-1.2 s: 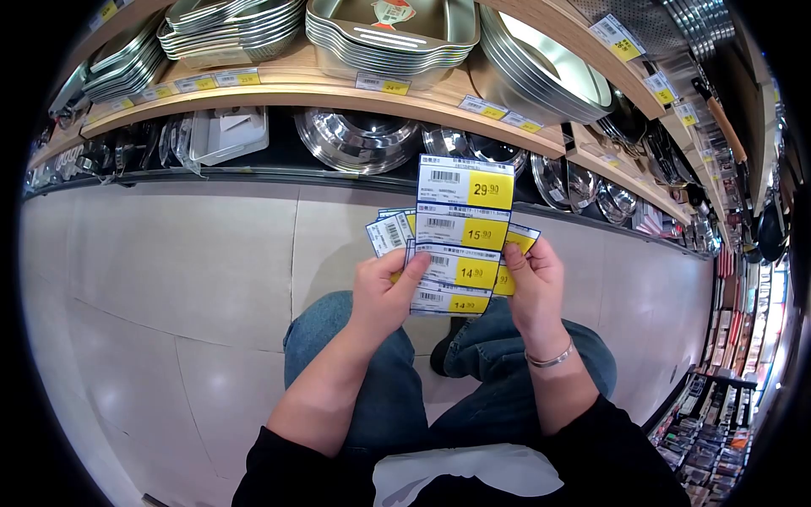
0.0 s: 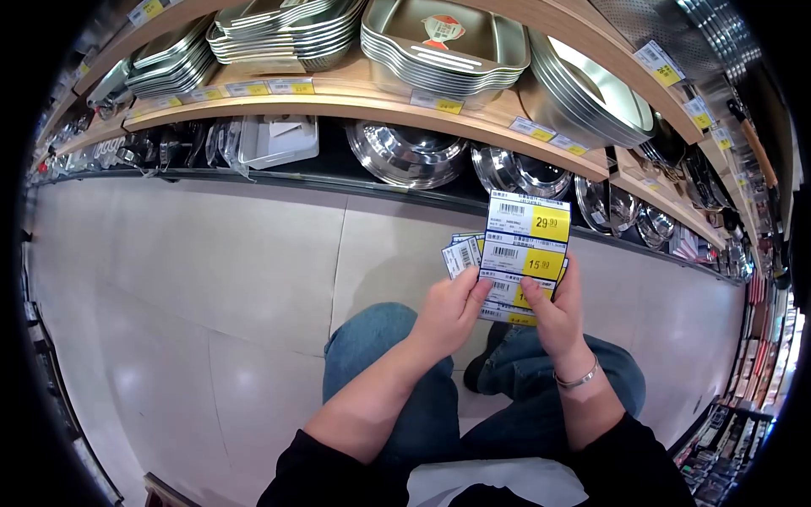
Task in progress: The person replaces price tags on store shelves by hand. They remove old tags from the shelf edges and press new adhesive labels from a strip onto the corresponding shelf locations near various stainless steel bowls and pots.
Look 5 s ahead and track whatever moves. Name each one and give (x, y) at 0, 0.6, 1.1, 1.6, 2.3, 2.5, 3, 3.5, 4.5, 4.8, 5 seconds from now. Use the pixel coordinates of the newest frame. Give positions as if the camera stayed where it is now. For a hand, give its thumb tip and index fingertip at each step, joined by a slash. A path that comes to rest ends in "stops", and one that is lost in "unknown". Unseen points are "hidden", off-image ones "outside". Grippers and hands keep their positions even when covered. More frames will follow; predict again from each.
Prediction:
long strip of yellow and white price tags: (523, 257) (501, 264) (527, 259) (586, 257) (592, 249) (588, 236) (495, 219) (495, 175) (449, 209) (453, 222) (474, 233)
small bunch of loose price tags: (465, 256) (449, 250) (470, 228) (534, 233) (441, 225) (368, 141) (345, 75) stops
left hand: (486, 280)/(489, 275) (478, 267)/(475, 279) (507, 257)/(508, 252) (577, 273)/(567, 254) (456, 229)/(387, 144) (382, 140)/(365, 114) (352, 74)/(342, 72) (352, 69)/(334, 74) (432, 202)/(412, 174) (439, 192)/(406, 153) (475, 194)/(432, 153)
right hand: (527, 276)/(542, 241) (518, 266)/(518, 250) (532, 289)/(536, 271) (599, 283)/(606, 251) (604, 243)/(611, 188) (599, 235)/(614, 173) (508, 227)/(530, 176) (511, 188)/(529, 138) (483, 183)/(482, 167) (479, 181)/(477, 174) (503, 176)/(501, 169)

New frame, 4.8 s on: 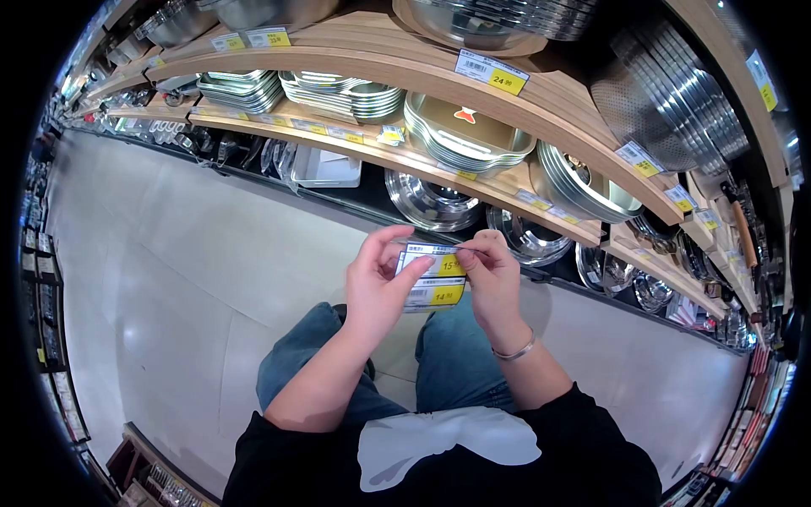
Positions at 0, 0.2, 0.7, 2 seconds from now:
long strip of yellow and white price tags: (432, 275) (443, 283) (471, 300) (482, 269)
left hand: (425, 258)/(411, 231) (444, 263)/(426, 233) (466, 275)/(474, 259) (369, 251)/(365, 239)
right hand: (455, 251)/(455, 246) (470, 251)/(471, 246) (498, 244)/(491, 242) (513, 248)/(513, 244)

